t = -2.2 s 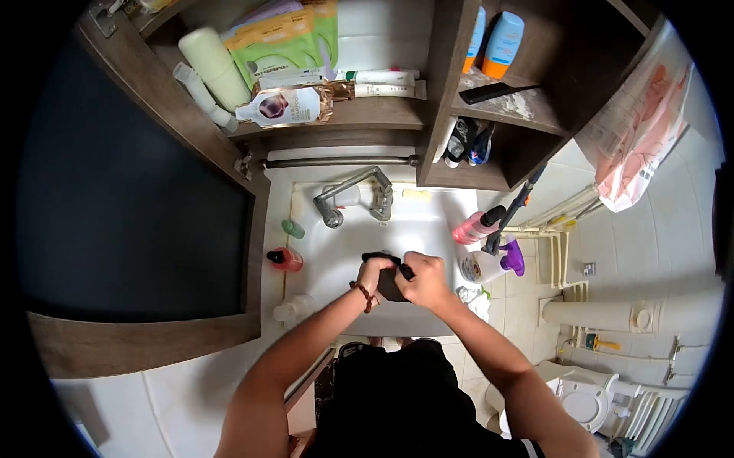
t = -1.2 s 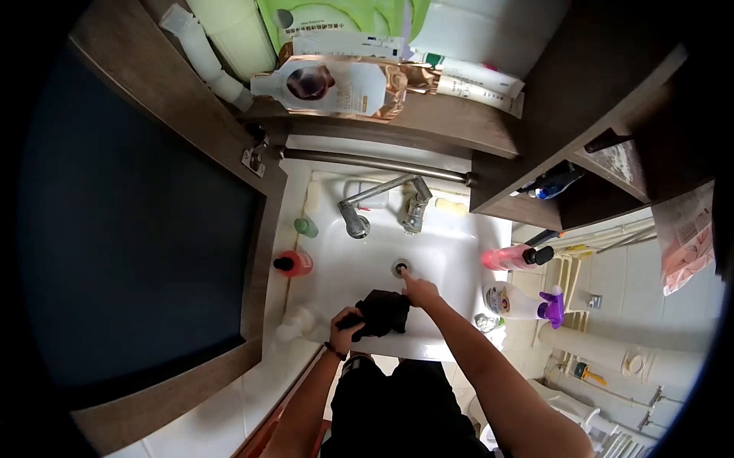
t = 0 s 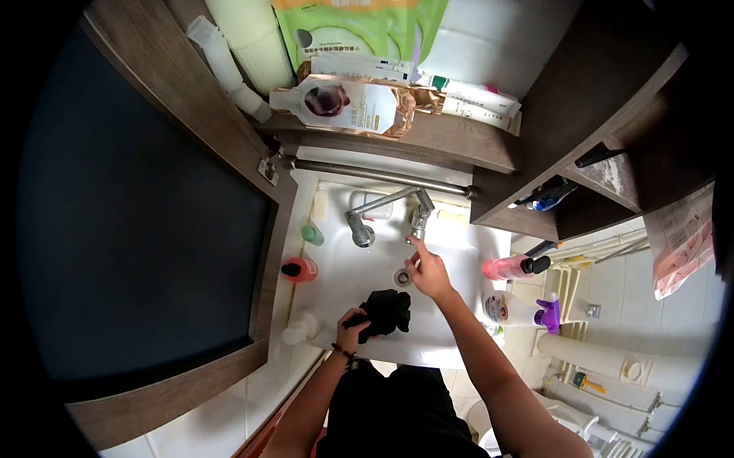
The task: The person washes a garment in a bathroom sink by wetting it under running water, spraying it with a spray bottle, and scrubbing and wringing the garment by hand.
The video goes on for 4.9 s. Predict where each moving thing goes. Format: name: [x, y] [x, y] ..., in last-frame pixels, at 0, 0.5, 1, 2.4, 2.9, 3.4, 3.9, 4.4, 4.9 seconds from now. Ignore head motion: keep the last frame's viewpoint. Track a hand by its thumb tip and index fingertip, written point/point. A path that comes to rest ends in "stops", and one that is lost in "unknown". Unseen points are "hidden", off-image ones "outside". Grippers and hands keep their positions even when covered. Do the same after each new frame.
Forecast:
black garment: [383, 313] [401, 304] [396, 306] [403, 305] stops
left hand: [369, 321]/[365, 316] [388, 314]/[388, 302] [383, 322]/[377, 299] stops
right hand: [408, 264]/[410, 238] [416, 289]/[418, 281] [412, 311]/[417, 302] [424, 325]/[429, 306] stops

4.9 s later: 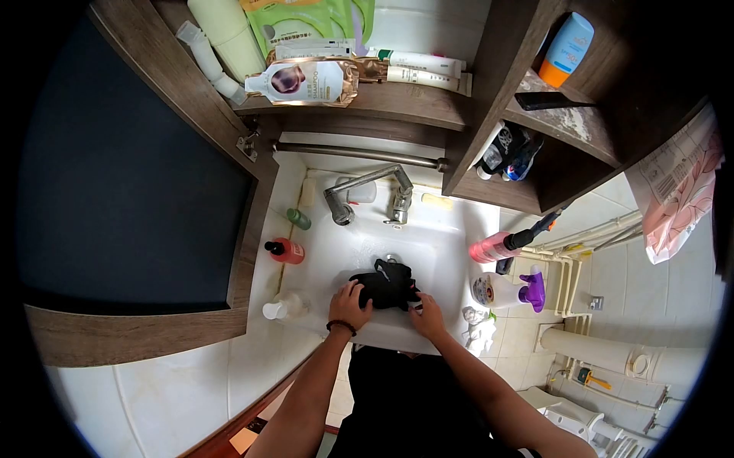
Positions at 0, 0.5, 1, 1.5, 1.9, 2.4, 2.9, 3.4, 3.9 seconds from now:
black garment: [387, 285] [386, 285] [388, 278] [390, 273] [393, 269] [397, 273] [393, 270] [391, 272] [394, 284]
left hand: [370, 301]/[361, 285] [369, 300]/[361, 286] [379, 285]/[371, 264] [386, 261]/[382, 257] [387, 273]/[380, 262] [388, 283]/[373, 263] [393, 294]/[375, 261] [394, 282]/[377, 260] [387, 271]/[365, 268]
right hand: [411, 309]/[417, 293] [411, 309]/[417, 293] [392, 292]/[400, 265] [394, 266]/[396, 257] [396, 248]/[407, 238] [405, 223]/[407, 225] [405, 251]/[414, 236] [393, 275]/[401, 254] [398, 270]/[410, 264]

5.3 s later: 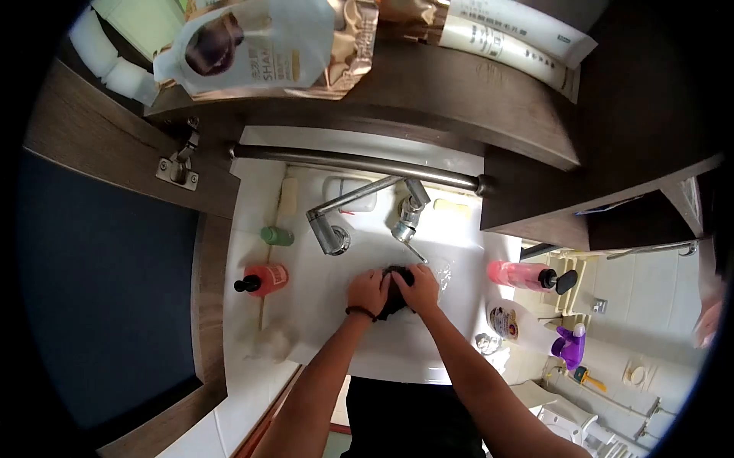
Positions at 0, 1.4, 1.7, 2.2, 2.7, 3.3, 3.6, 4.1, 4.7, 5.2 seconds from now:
black garment: [395, 292] [396, 306] [399, 303] [399, 299] [401, 301] [398, 302] [398, 298] [394, 314] stops
left hand: [388, 279]/[380, 280] [391, 286]/[384, 291] [392, 300]/[385, 290] [394, 292]/[388, 281] [392, 312]/[378, 283] [395, 300]/[386, 283] [390, 279]/[382, 281] [391, 293]/[382, 284] [389, 303]/[385, 293] [390, 289]/[386, 292]
right hand: [398, 272]/[406, 272] [399, 279]/[404, 282] [409, 295]/[414, 285] [403, 277]/[416, 270] [420, 257]/[431, 258] [401, 295]/[407, 285] [400, 280]/[406, 279] [398, 292]/[407, 285] [396, 297]/[405, 289] [406, 293]/[411, 296]

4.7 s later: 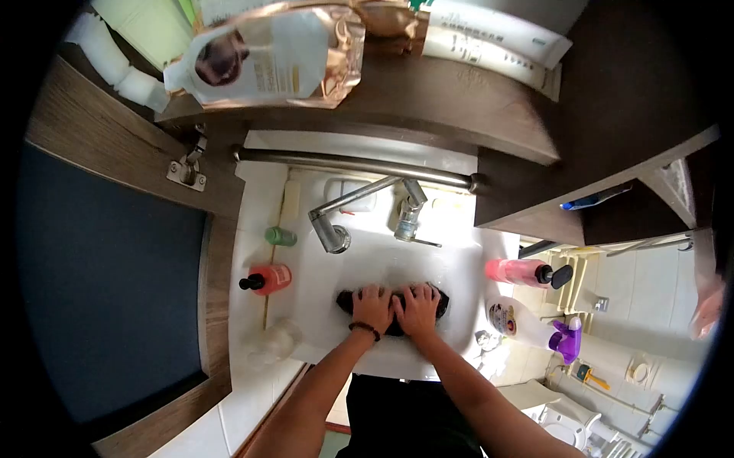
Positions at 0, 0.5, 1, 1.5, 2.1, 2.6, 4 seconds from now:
black garment: [395, 311] [397, 307] [394, 312] [397, 315] [404, 314] [413, 317] [403, 310]
white spray bottle with purple trigger: [531, 327] [531, 327] [531, 327] [531, 327] [531, 327] [531, 327] [477, 391]
left hand: [390, 302]/[386, 291] [390, 288]/[387, 290] [393, 292]/[386, 297] [393, 308]/[385, 296] [388, 291]/[407, 299] [387, 313]/[408, 301] [371, 302]/[404, 288]
right hand: [397, 296]/[405, 288] [407, 291]/[411, 294] [399, 290]/[405, 293] [402, 302]/[410, 294] [419, 290]/[415, 305] [454, 354]/[461, 330] [454, 379]/[460, 360]

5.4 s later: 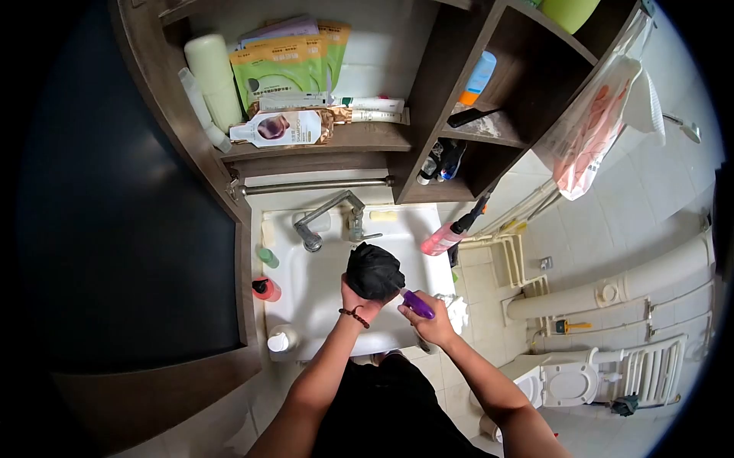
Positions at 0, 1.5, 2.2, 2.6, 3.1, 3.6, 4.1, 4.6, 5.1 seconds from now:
black garment: [374, 271] [380, 274] [380, 288] [369, 290] [369, 274] [369, 266] [381, 276] [386, 280] [374, 266]
white spray bottle with purple trigger: [423, 323] [439, 312] [444, 311] [437, 302] [436, 308] [441, 313] [447, 309] [447, 297] [440, 309]
left hand: [353, 268]/[380, 258] [380, 277]/[363, 275] [373, 295]/[366, 281] [355, 270]/[371, 256] [385, 254]/[379, 259] [342, 250]/[362, 238] [378, 274]/[380, 260] [381, 297]/[374, 257] [361, 271]/[366, 251]
right hand: [400, 308]/[405, 304] [410, 304]/[419, 296] [414, 302]/[415, 293] [408, 295]/[412, 288] [401, 303]/[410, 294] [412, 302]/[419, 295] [419, 297]/[426, 294] [418, 280]/[427, 280] [409, 302]/[418, 296]

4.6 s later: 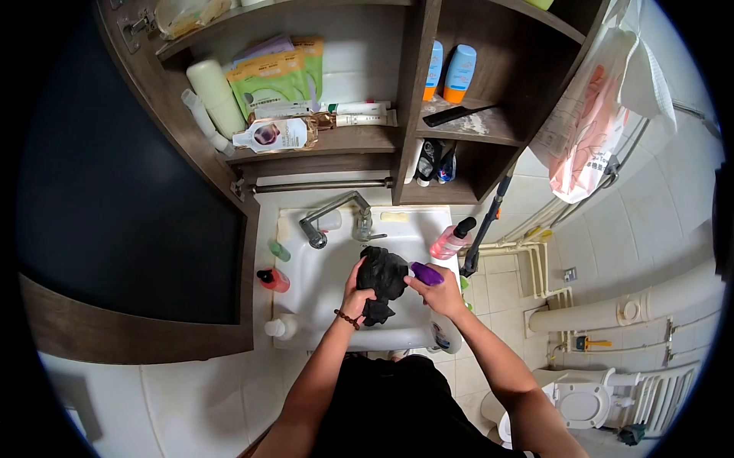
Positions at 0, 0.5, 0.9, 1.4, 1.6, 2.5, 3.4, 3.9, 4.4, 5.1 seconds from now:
black garment: [381, 279] [370, 265] [366, 257] [375, 271] [376, 277] [366, 282] [358, 255] [350, 248] [347, 253] [357, 262]
white spray bottle with purple trigger: [437, 301] [429, 312] [432, 321] [442, 303] [436, 299] [446, 300] [439, 313] [436, 319] [460, 301] [472, 273]
left hand: [374, 296]/[372, 257] [355, 269]/[363, 249] [349, 256]/[354, 241] [362, 281]/[366, 255] [362, 283]/[368, 253] [343, 279]/[353, 261] [329, 241]/[340, 225] [322, 230]/[332, 213] [319, 234]/[328, 217] [333, 249]/[342, 230]
right hand: [406, 281]/[417, 282] [394, 302]/[406, 297] [401, 314]/[412, 307] [409, 284]/[416, 276] [402, 283]/[414, 280] [419, 278]/[430, 282] [407, 307]/[421, 300] [402, 312]/[413, 306] [455, 279]/[456, 277] [472, 255]/[475, 251]

